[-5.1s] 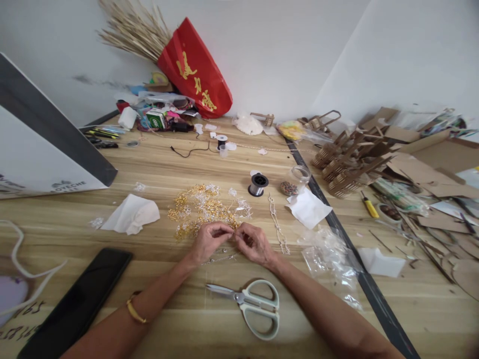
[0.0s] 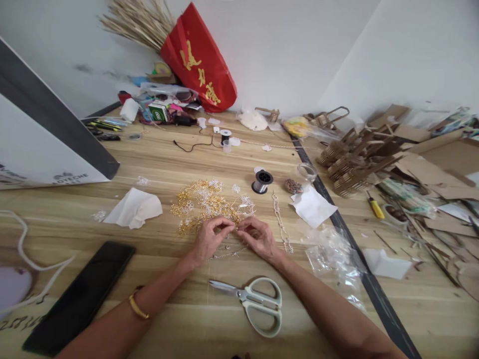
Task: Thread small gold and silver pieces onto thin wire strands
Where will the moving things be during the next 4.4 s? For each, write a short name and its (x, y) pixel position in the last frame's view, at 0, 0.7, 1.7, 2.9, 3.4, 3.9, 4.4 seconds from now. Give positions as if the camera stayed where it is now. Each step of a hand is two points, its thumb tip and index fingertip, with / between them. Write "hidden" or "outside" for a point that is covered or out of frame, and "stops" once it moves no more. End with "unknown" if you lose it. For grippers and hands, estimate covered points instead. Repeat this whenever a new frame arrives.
left hand: (234, 227)/(235, 229) (234, 228)/(235, 230) (219, 215)/(219, 217) (211, 216)/(215, 218) (210, 219)/(211, 223) (210, 216)/(213, 217) (214, 217)/(217, 218)

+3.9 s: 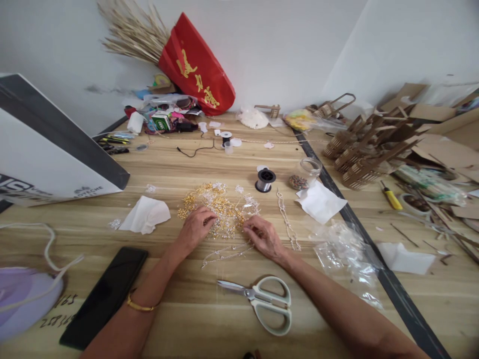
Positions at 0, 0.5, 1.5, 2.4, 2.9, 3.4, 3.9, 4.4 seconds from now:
left hand: (215, 219)/(218, 219) (219, 219)/(222, 219) (223, 217)/(225, 219) (223, 215)/(223, 219) (233, 225)/(231, 224) (236, 232)/(235, 229) (237, 233)/(236, 227) (235, 230)/(238, 225)

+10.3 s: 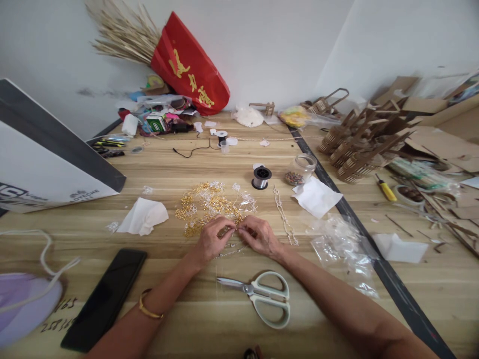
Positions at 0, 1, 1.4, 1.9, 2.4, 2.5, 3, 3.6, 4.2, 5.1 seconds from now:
left hand: (234, 228)/(235, 230) (234, 229)/(235, 230) (235, 230)/(236, 231) (233, 229)/(235, 231) (234, 228)/(236, 230) (233, 228)/(236, 230) (230, 219)/(234, 217) (230, 208)/(230, 212) (229, 208)/(230, 213) (237, 225)/(234, 222)

